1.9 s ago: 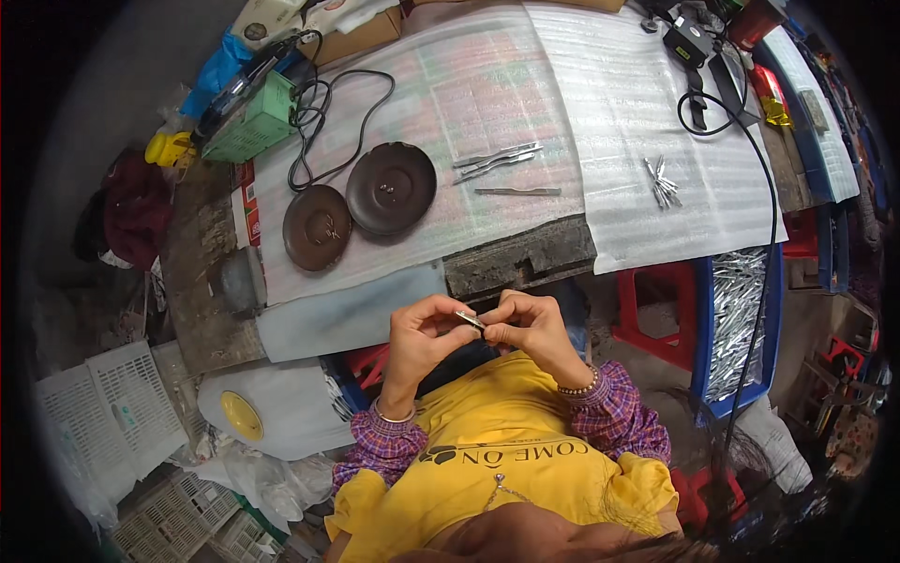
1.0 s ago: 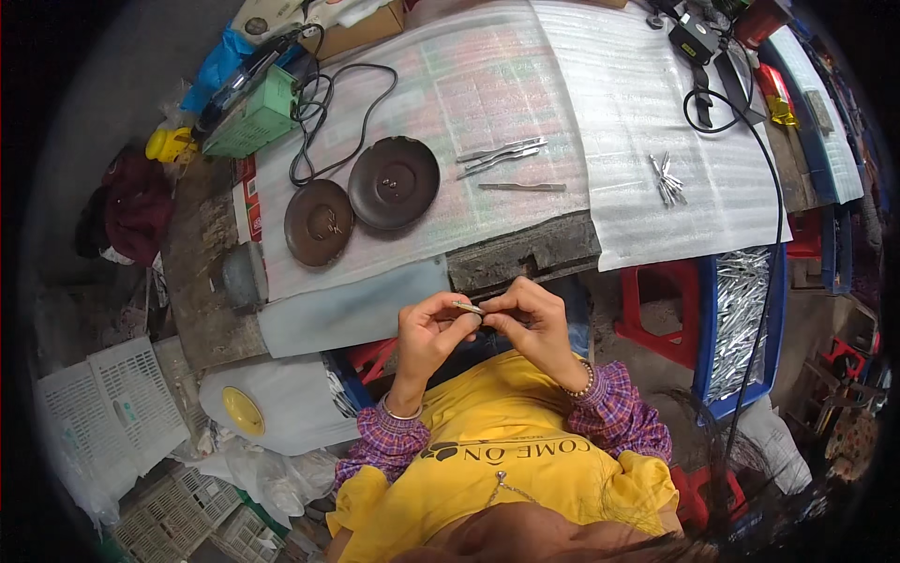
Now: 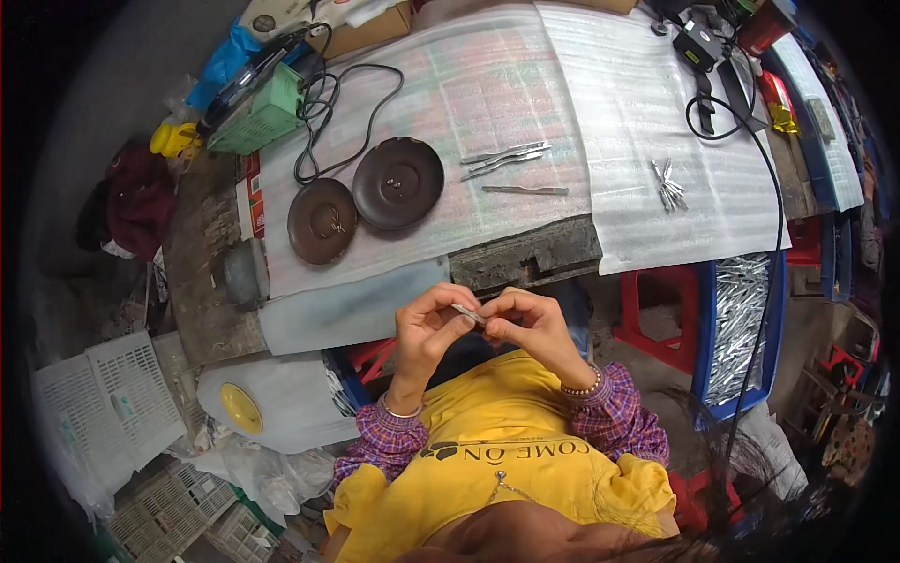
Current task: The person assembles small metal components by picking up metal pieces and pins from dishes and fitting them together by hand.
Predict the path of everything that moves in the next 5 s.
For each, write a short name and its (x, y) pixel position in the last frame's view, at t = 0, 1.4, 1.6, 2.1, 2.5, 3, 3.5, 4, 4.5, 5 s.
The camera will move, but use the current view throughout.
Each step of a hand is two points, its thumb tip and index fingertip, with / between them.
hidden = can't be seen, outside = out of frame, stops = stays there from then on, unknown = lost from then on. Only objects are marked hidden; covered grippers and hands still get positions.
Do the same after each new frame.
slim metal tweezer piece: (468, 314) (439, 274) (469, 283) (479, 291) (485, 292) (485, 287) (481, 290) (485, 292) (483, 293) (479, 298)
left hand: (469, 315)/(466, 306) (428, 294)/(425, 280) (450, 297)/(450, 283) (468, 305)/(471, 292) (473, 308)/(479, 298) (470, 303)/(474, 292) (466, 302)/(470, 293) (474, 305)/(477, 296) (472, 306)/(477, 297) (468, 312)/(470, 300)
right hand: (489, 326)/(482, 316) (470, 282)/(471, 269) (476, 305)/(479, 296) (485, 303)/(489, 291) (488, 300)/(490, 286) (492, 294)/(484, 291) (481, 302)/(479, 297) (496, 287)/(497, 276) (511, 283)/(512, 269) outside/(328, 554)

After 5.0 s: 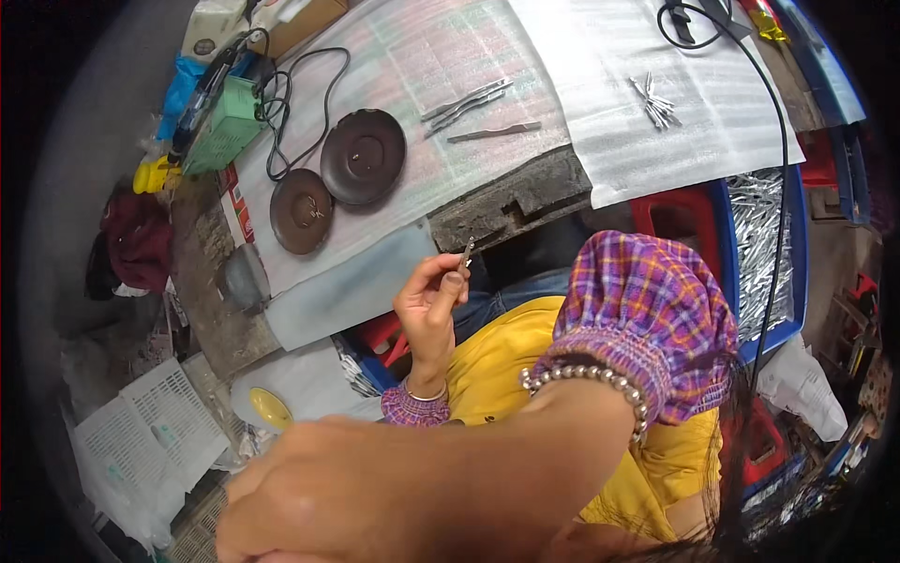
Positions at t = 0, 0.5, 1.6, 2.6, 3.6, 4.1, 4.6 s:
slim metal tweezer piece: (465, 256) (481, 259) (463, 256) (460, 265) (432, 264) (485, 256) (492, 259)
left hand: (457, 273)/(457, 260) (468, 275)/(472, 262) (453, 274)/(458, 264) (425, 286)/(434, 273) (390, 268)/(408, 258) (474, 277)/(475, 260) (489, 281)/(484, 274)
right hand: outside/(293, 544) outside/(272, 552) (474, 256)/(473, 227) (480, 261)/(470, 264) (474, 269)/(464, 255) (492, 259)/(489, 249) (495, 265)/(497, 263)

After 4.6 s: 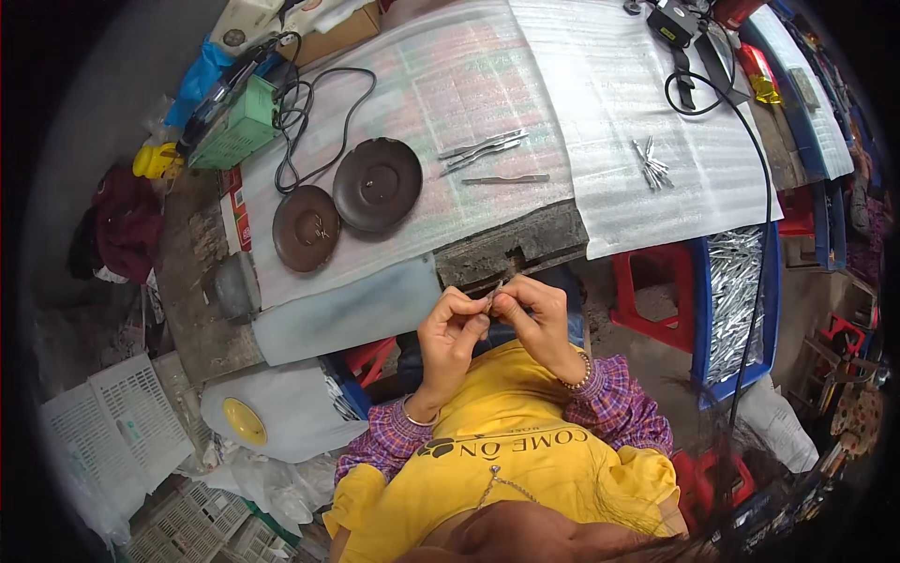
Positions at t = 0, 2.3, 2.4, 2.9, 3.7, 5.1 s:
slim metal tweezer piece: (506, 180) (495, 191) (491, 193) (500, 194) (481, 275) (475, 288)
left hand: (488, 315)/(485, 308) (332, 271)/(326, 253) (328, 270)/(320, 250) (331, 263)/(325, 255) (458, 292)/(455, 286) (473, 294)/(453, 285)
right hand: (496, 300)/(497, 298) (513, 185)/(509, 177) (512, 186)/(508, 177) (529, 196)/(519, 186) (496, 289)/(491, 275) (492, 299)/(493, 287)

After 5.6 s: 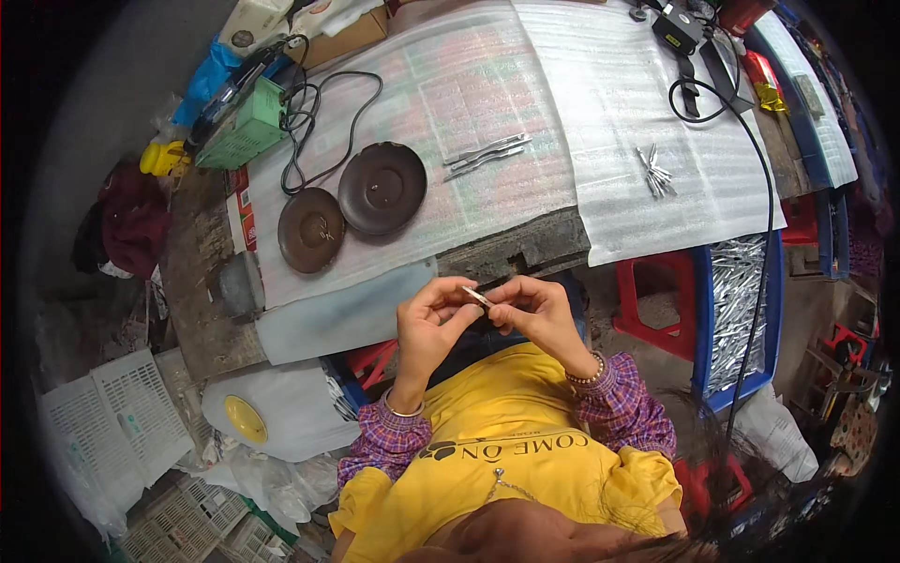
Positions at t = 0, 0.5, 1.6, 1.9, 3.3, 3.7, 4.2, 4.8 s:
slim metal tweezer piece: (477, 297) (475, 303) (417, 288) (416, 279) (461, 286) (468, 289) stops
left hand: (474, 307)/(468, 283) (475, 311)/(472, 301) (406, 297)/(405, 289) (403, 296)/(404, 287) (452, 301)/(452, 290) (457, 305)/(461, 294) stops
right hand: (493, 311)/(488, 300) (491, 315)/(487, 306) (424, 244)/(403, 229) (400, 209)/(386, 192) (467, 297)/(472, 286) (473, 299)/(475, 285) (473, 293)/(468, 290) (478, 290)/(484, 276)

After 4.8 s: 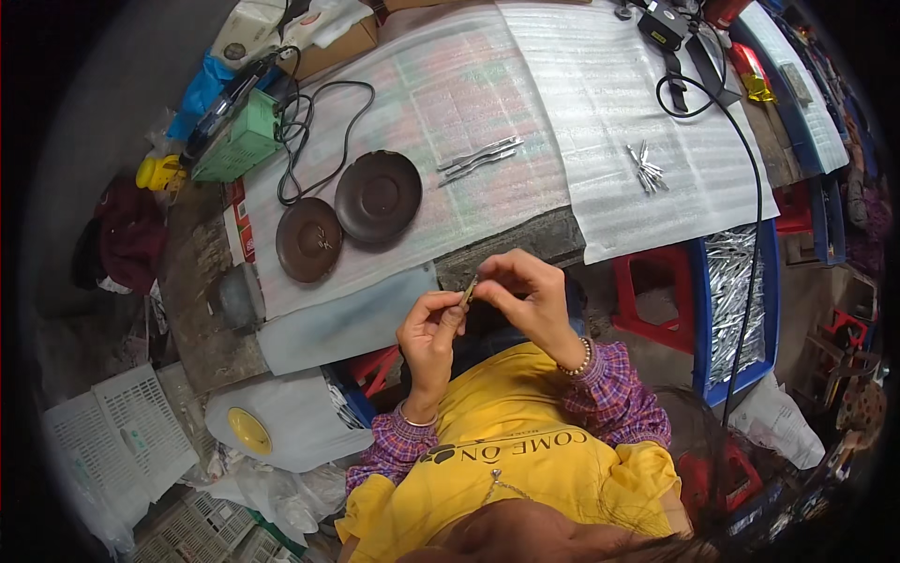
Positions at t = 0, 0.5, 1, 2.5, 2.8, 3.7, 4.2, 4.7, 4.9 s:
slim metal tweezer piece: (468, 291) (475, 290) (483, 294) (246, 309) (430, 301) (485, 298) (487, 291) hidden hidden
left hand: (458, 305)/(460, 297) (464, 305)/(468, 295) (474, 309)/(477, 304) (232, 306)/(247, 302) (381, 302)/(410, 293) (472, 323)/(474, 315) (479, 321)/(479, 311) (473, 317)/(478, 304) (417, 300)/(418, 286)
right hand: (476, 292)/(481, 278) (483, 294)/(488, 281) (484, 298)/(488, 299) (475, 329)/(455, 330) (468, 313)/(455, 299) (489, 308)/(491, 303) (491, 303)/(487, 301) (713, 287)/(706, 280) (738, 305)/(733, 305)

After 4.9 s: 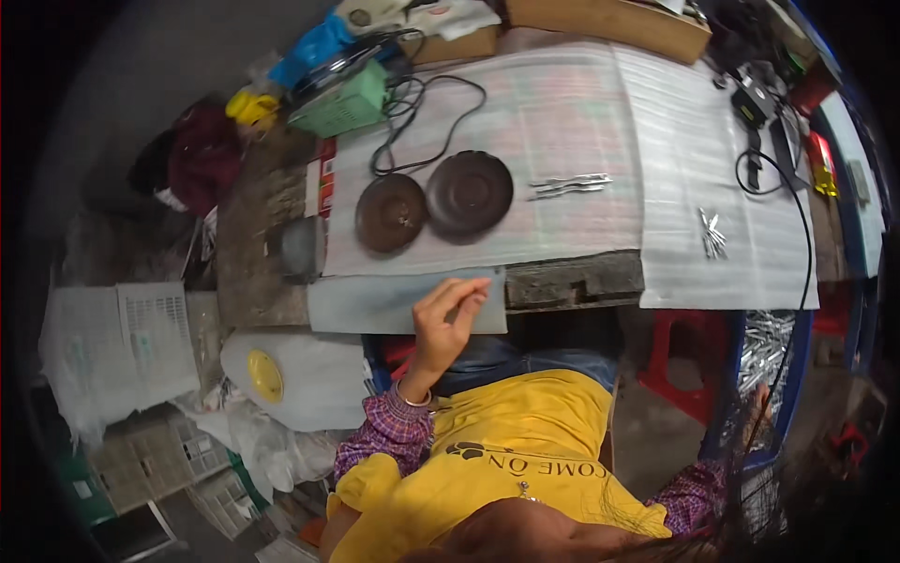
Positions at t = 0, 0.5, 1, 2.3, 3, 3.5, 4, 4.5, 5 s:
left hand: (481, 296)/(486, 283) (414, 246)/(401, 219) (419, 249)/(411, 222) (431, 266)/(432, 250) (417, 261)/(412, 240) (406, 258)/(404, 252) (406, 258)/(404, 254) (423, 268)/(425, 255) (404, 264)/(404, 246)
right hand: (763, 388)/(758, 387) (763, 375)/(765, 368) (632, 334)/(625, 333) (465, 245)/(439, 260) (464, 243)/(435, 260) (463, 241)/(436, 256) stops

